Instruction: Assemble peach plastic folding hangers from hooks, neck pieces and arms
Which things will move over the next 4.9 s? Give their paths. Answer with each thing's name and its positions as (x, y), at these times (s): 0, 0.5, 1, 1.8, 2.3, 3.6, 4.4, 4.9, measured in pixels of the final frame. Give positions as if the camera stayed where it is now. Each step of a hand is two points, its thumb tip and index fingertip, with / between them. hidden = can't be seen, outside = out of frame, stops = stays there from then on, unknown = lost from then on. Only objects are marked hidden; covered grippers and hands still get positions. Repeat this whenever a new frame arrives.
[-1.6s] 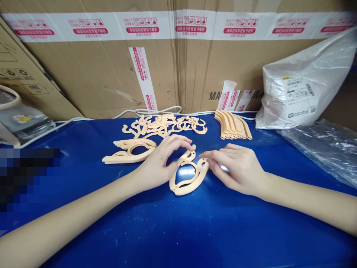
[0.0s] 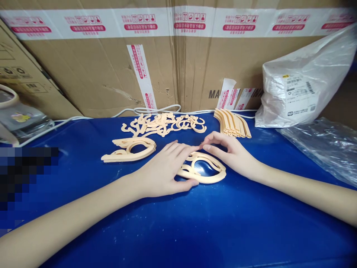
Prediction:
peach folding hanger: (200, 167) (190, 156) (192, 156) (165, 136) (126, 136) hidden (132, 145) (132, 145)
left hand: (197, 184)/(202, 151) (194, 174)/(191, 143) (196, 175)/(191, 140) (166, 153)/(166, 111) (125, 145)/(122, 123) unknown
right hand: (204, 146)/(204, 148) (204, 145)/(213, 142) (204, 145)/(214, 141) (210, 134)/(207, 144) (201, 160)/(192, 152) stops

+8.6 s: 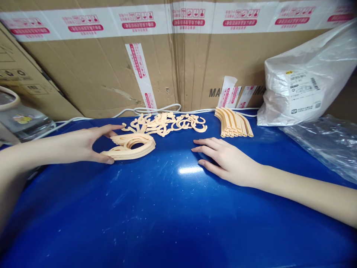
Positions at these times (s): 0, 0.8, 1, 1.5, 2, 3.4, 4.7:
pair of peach hanger arms: hidden hidden hidden hidden hidden (251, 115) (201, 172)
left hand: (116, 155)/(123, 126) (136, 154)/(129, 112) (181, 155)/(180, 125) (194, 159)/(193, 142) (194, 160)/(192, 142) (192, 160)/(192, 144) (183, 178)/(185, 172)
right hand: (201, 162)/(193, 152) (201, 162)/(193, 152) (201, 161)/(193, 151) (201, 161)/(193, 150) (212, 137)/(205, 117) (245, 110)/(256, 97) (204, 175)/(195, 172)

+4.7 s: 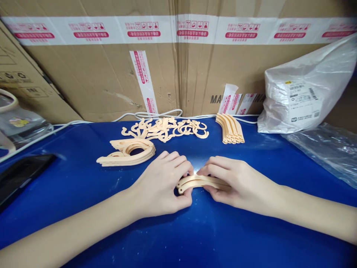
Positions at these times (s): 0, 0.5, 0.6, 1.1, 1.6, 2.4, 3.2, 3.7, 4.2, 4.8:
peach hanger hook: hidden hidden hidden hidden hidden hidden (187, 158) (182, 161) stops
left hand: (187, 188)/(189, 181) (189, 192)/(189, 183) (190, 192)/(190, 182) (178, 163)/(192, 154) (179, 163)/(189, 154) (178, 164)/(189, 154) (178, 161)/(184, 142) (177, 162)/(187, 150) (184, 163)/(187, 151) (184, 164)/(188, 150)
right hand: (209, 185)/(199, 181) (208, 191)/(202, 185) (207, 193)/(202, 184) (214, 154)/(207, 150) (212, 153)/(205, 144) (205, 127)/(204, 129) (192, 166)/(197, 167) (185, 173)/(188, 170) (189, 166)/(189, 165) (216, 167)/(202, 152)

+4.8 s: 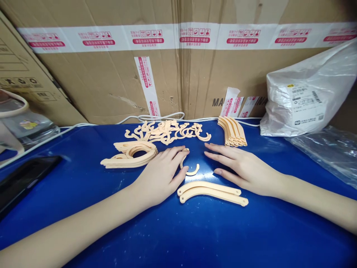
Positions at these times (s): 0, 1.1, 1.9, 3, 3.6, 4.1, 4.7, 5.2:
peach hanger neck piece: hidden hidden hidden (209, 157) (216, 152) (216, 153) (216, 156) (218, 157)
left hand: (187, 166)/(190, 153) (158, 134)/(153, 134) (159, 139)/(157, 139) (206, 152)/(204, 161) (203, 140)/(193, 153) (170, 127)/(178, 126) (168, 128)/(165, 128) (165, 130)/(163, 126)
right hand: (219, 170)/(205, 155) (220, 170)/(205, 158) (220, 171)/(206, 158) (226, 163)/(221, 160) (229, 165)/(226, 161) (230, 164)/(227, 164) (229, 166)/(226, 167) (231, 165)/(229, 165)

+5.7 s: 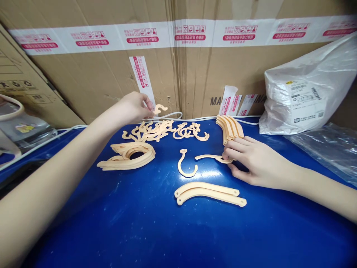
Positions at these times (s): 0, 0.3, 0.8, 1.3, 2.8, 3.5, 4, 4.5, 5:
peach hanger neck piece: (157, 109) (195, 121) (220, 150) (218, 162) (219, 155) (215, 156) (214, 147) (214, 157) (213, 157)
left hand: (155, 117)/(151, 112) (189, 131)/(191, 126) (209, 157)/(215, 158) (208, 172)/(212, 175) (183, 173)/(194, 166) (184, 169)/(187, 167) stops
right hand: (231, 164)/(228, 164) (229, 163)/(227, 163) (228, 158)/(227, 149) (233, 159)/(221, 145) (232, 152)/(229, 149) (229, 155)/(227, 155) (233, 149)/(230, 149) (226, 160)/(222, 161) (230, 165)/(220, 162)

